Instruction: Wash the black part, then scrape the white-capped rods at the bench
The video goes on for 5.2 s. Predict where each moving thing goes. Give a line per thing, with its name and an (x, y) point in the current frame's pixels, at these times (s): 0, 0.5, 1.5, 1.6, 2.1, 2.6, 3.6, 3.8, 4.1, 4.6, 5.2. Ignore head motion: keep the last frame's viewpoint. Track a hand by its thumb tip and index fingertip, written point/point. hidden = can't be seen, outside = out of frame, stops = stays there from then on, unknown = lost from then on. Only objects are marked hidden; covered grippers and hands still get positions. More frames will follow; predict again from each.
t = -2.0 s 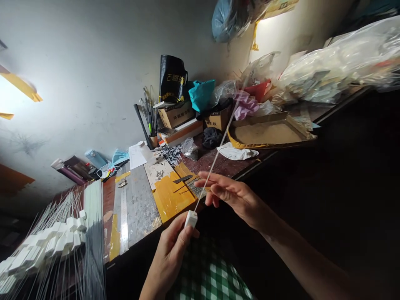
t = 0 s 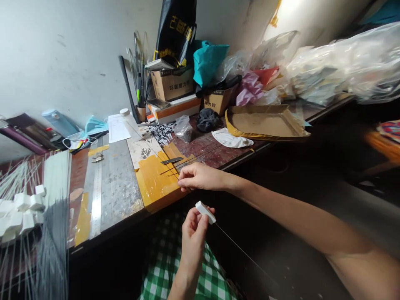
thin rod with white block: (206, 212) (187, 204) (179, 199) stops
left hand: (205, 212)/(209, 208) (188, 203)/(191, 201) (178, 199)/(181, 198) (178, 199)/(182, 198) stops
right hand: (178, 184)/(181, 188) (158, 179)/(157, 180) (215, 213)/(212, 217) (213, 215)/(210, 213) (210, 216)/(206, 217) (209, 216)/(206, 215) (221, 229)/(218, 236) (215, 223)/(211, 230) (209, 216)/(204, 222) (206, 217)/(203, 220) (206, 216)/(202, 218)

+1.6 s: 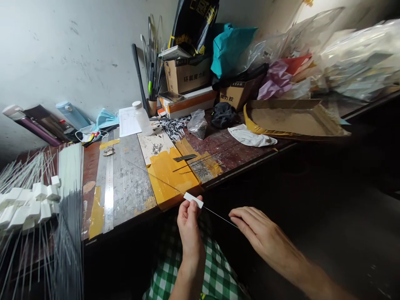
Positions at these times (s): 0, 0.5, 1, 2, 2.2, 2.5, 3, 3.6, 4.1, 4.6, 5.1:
thin rod with white block: (194, 200) (194, 201) (194, 200) (193, 201) (192, 200) (193, 201) (193, 201) (195, 201) (195, 204) (196, 182) (198, 220)
left hand: (193, 200)/(196, 199) (193, 201)/(196, 201) (194, 199)/(197, 200) (192, 201)/(196, 201) (192, 199)/(196, 200) (193, 199)/(197, 201) (194, 201)/(196, 202) (194, 200)/(197, 202) (193, 204)/(197, 205) (195, 182)/(203, 180) (200, 226)/(201, 223)
right hand: (233, 220)/(229, 218) (230, 221)/(224, 222) (229, 221)/(225, 220) (243, 237)/(238, 243) (236, 230)/(231, 236) (229, 221)/(222, 227) (225, 222)/(220, 225) (225, 220)/(220, 223) (231, 232)/(228, 240) (267, 186)/(250, 181) (229, 166)/(222, 168)

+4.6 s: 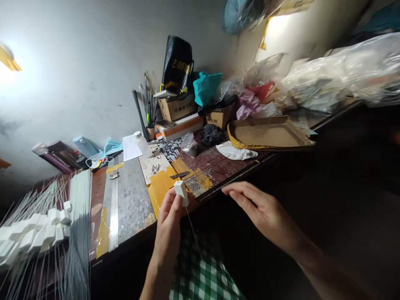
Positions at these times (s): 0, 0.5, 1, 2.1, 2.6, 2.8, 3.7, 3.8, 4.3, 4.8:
thin rod with white block: (181, 193) (185, 224) (177, 236) (109, 267) (109, 266) (110, 264) (130, 269) (131, 269) (128, 274) (113, 269)
thin black stick: (185, 185) (185, 185) (185, 185) (185, 185) (180, 191) (176, 203) (148, 276) (149, 279) (171, 227) (184, 195)
left hand: (180, 194)/(188, 192) (185, 227)/(189, 227) (178, 241)/(180, 235) (110, 261)/(111, 270) (110, 260)/(110, 268) (110, 260)/(110, 270) (128, 280)/(124, 275) (129, 282)/(123, 279) (130, 282)/(123, 274) (112, 265)/(118, 271)
right hand: (231, 192)/(222, 190) (195, 179)/(196, 181) (187, 192)/(188, 195) (195, 180)/(192, 184) (189, 192)/(186, 190) (184, 205)/(180, 205) (160, 275)/(154, 281) (158, 286)/(155, 287) (193, 208)/(187, 209) (184, 194)/(180, 193)

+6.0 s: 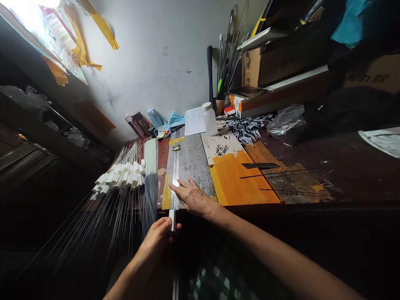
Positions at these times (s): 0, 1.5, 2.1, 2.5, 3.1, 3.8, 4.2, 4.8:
thin rod with white block: (173, 220) outside (215, 230) (213, 221) (225, 224) (232, 225) (236, 222) outside
left hand: (175, 217)/(174, 223) (182, 179)/(184, 174) (189, 155)/(186, 157) (200, 152)/(194, 155) (218, 150)/(212, 155) (229, 151)/(221, 155) (230, 151)/(223, 154) (242, 184)/(266, 193)

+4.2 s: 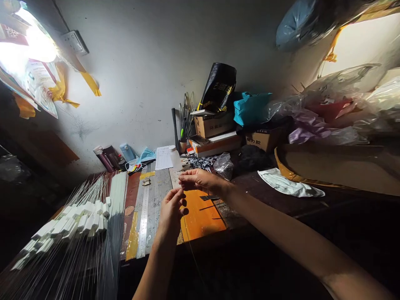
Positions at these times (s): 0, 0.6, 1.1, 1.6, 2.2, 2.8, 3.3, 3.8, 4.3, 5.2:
thin rod with white block: (191, 252) outside (245, 263) (221, 231) (188, 259) (184, 268) (183, 267) (179, 267) (196, 271) (196, 267)
flat dark blade: (209, 197) (209, 197) (209, 197) (209, 197) (209, 197) (209, 197) (208, 198) (208, 205) (204, 216) (205, 219)
left hand: (185, 189)/(183, 190) (195, 215)/(214, 221) (245, 259)/(254, 255) (221, 224)/(223, 223) (189, 249)/(193, 256) (185, 256)/(190, 264) (183, 254)/(191, 261) (182, 257)/(187, 260) (194, 256)/(202, 262) (194, 252)/(200, 268)
right hand: (180, 178)/(180, 182) (197, 159)/(200, 164) (223, 133)/(223, 135) (222, 183)/(219, 184) (245, 194)/(241, 195) (217, 191)/(215, 191) (213, 198)/(212, 196) (215, 209)/(214, 209) (213, 221)/(208, 219) (217, 225)/(211, 221)

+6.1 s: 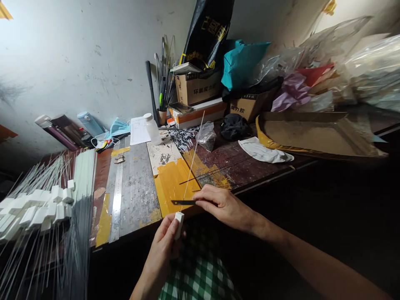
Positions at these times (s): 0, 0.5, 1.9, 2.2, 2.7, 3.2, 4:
thin rod with white block: (178, 225) (184, 230) (180, 219) (180, 220) (179, 221) (177, 222) (169, 219)
flat dark blade: (184, 203) (186, 191) (186, 199) (184, 200) (181, 204) (178, 206) (198, 168)
left hand: (179, 216)/(183, 222) (181, 219)/(188, 226) (179, 227)/(178, 235) (179, 228)/(177, 237) (178, 229)/(176, 236) (177, 230)/(175, 236) (166, 229)/(168, 234)
right hand: (198, 201)/(191, 201) (196, 193)/(192, 191) (200, 200)/(198, 203) (199, 201)/(197, 205) (197, 205)/(195, 209) (194, 209)/(193, 214) (209, 171)/(206, 173)

